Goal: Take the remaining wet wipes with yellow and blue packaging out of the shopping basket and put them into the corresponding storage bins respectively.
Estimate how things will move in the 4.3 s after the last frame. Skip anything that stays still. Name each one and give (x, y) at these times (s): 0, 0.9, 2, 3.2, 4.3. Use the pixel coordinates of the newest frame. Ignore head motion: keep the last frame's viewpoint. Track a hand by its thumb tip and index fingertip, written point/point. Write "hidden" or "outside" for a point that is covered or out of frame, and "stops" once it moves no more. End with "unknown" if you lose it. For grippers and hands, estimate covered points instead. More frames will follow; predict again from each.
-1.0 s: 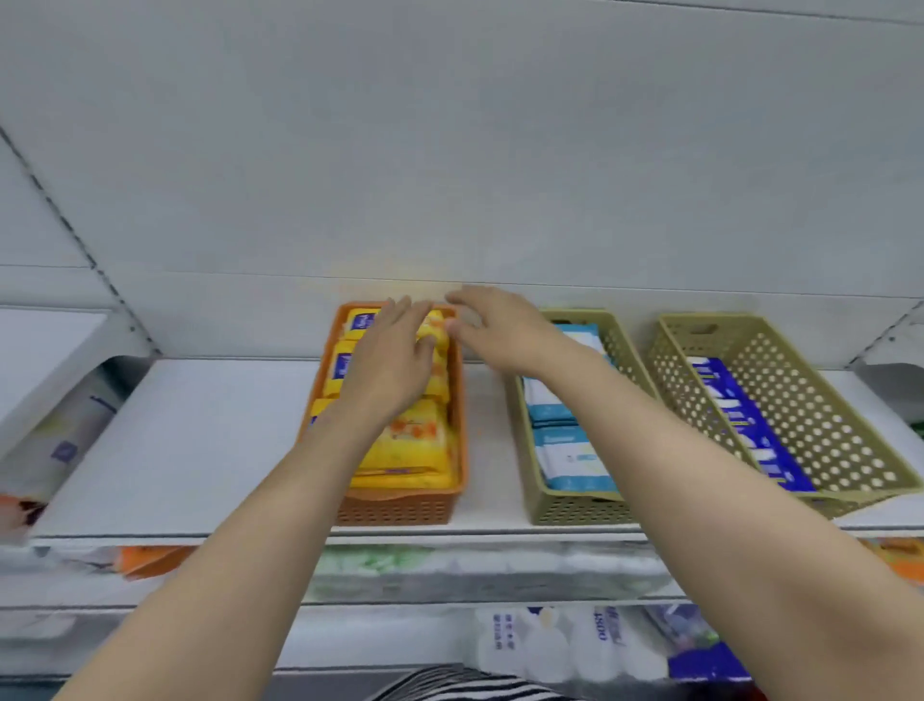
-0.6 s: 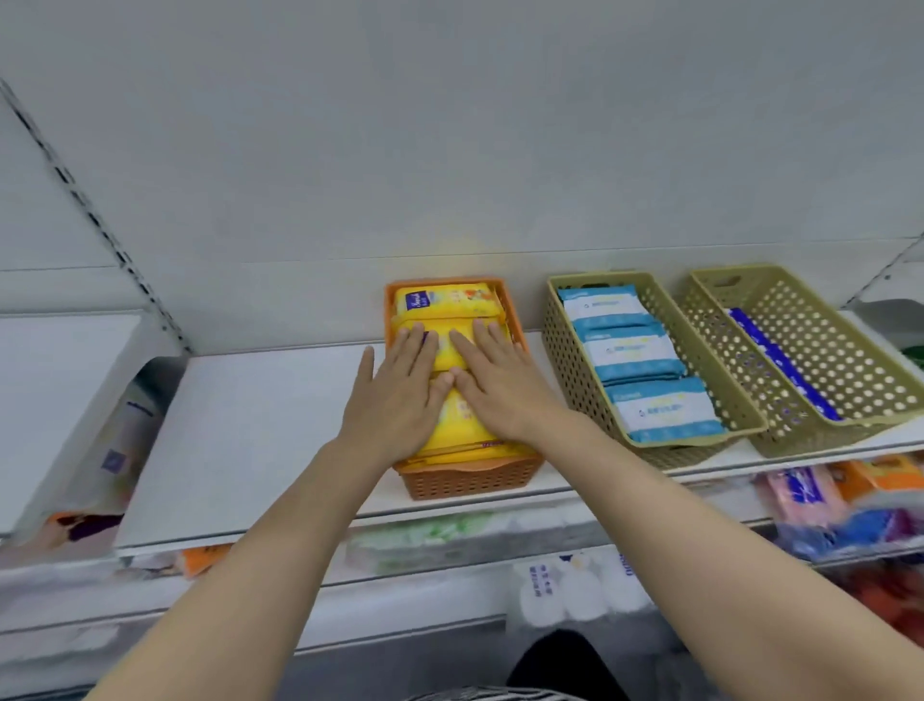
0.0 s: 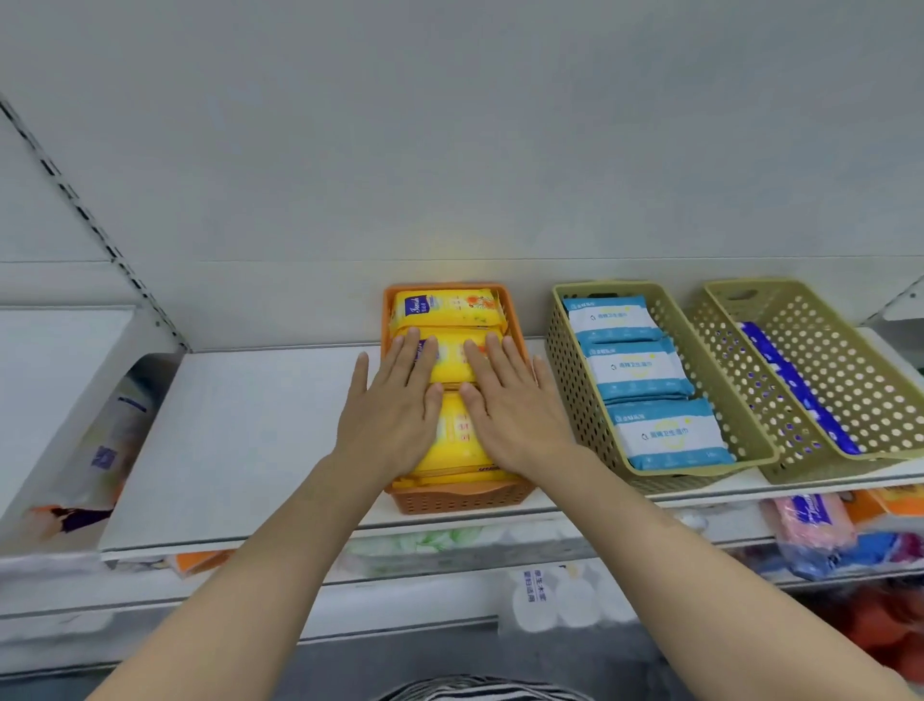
left hand: (432, 376)/(427, 331) (438, 336)/(425, 299) (419, 367)/(399, 331) (421, 398)/(410, 352) (425, 396)/(414, 349)
right hand: (467, 379)/(471, 336) (454, 333)/(458, 298) (518, 352)/(520, 329) (487, 398)/(504, 356) (482, 390)/(490, 346)

